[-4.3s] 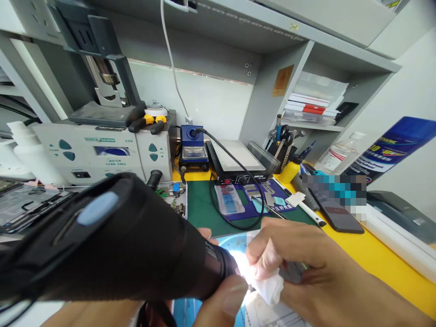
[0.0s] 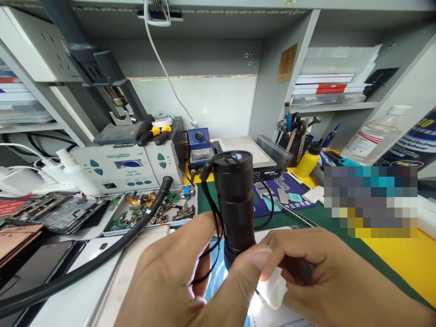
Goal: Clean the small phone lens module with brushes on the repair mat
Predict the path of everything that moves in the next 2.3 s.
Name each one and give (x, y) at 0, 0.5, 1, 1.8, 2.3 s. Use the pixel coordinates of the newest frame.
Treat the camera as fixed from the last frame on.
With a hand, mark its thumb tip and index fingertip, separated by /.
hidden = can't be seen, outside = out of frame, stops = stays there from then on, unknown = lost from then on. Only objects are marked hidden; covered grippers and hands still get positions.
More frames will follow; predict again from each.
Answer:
black flashlight: (236, 211) (234, 211) (222, 216) hidden hidden
small white cleaning wipe: (272, 288) (271, 283) (280, 253) (302, 223) (312, 223)
left hand: (251, 250)/(233, 219) (248, 249)/(229, 216) (241, 241)/(231, 225) unknown
right hand: (276, 281)/(263, 289) (273, 279)/(263, 287) (284, 263)/(275, 255) (291, 228)/(296, 231) (301, 223)/(304, 229)

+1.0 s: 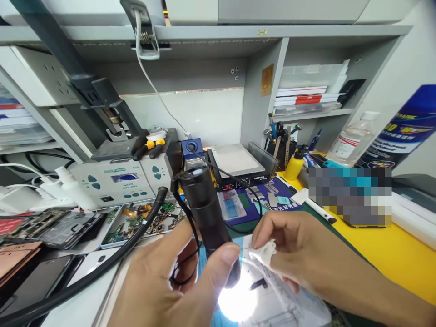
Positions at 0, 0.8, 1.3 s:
small white cleaning wipe: (264, 253) (279, 225) (286, 224)
right hand: (268, 262)/(260, 255) (269, 229)/(275, 232) (275, 224)/(281, 230)

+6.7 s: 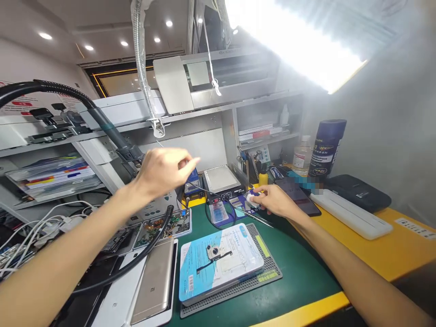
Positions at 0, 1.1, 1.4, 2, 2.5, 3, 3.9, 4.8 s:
small white cleaning wipe: (253, 195) (250, 205) stops
phone camera lens module: (214, 252) (210, 247) (210, 245) stops
left hand: (197, 166)/(191, 164) (208, 257)/(207, 248) (208, 255)/(209, 246) stops
right hand: (252, 195)/(252, 192) (230, 250)/(225, 238) (230, 255)/(218, 242) (232, 257)/(219, 245) (229, 256)/(218, 249) (229, 255)/(218, 248) (227, 214)/(228, 219) (227, 215)/(230, 221)

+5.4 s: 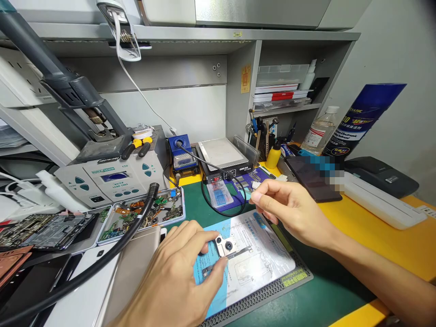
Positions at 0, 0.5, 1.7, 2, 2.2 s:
right hand: (249, 195)/(264, 211) (263, 175)/(289, 200) (267, 184)/(277, 205) (269, 189)/(277, 205) (268, 190)/(274, 205)

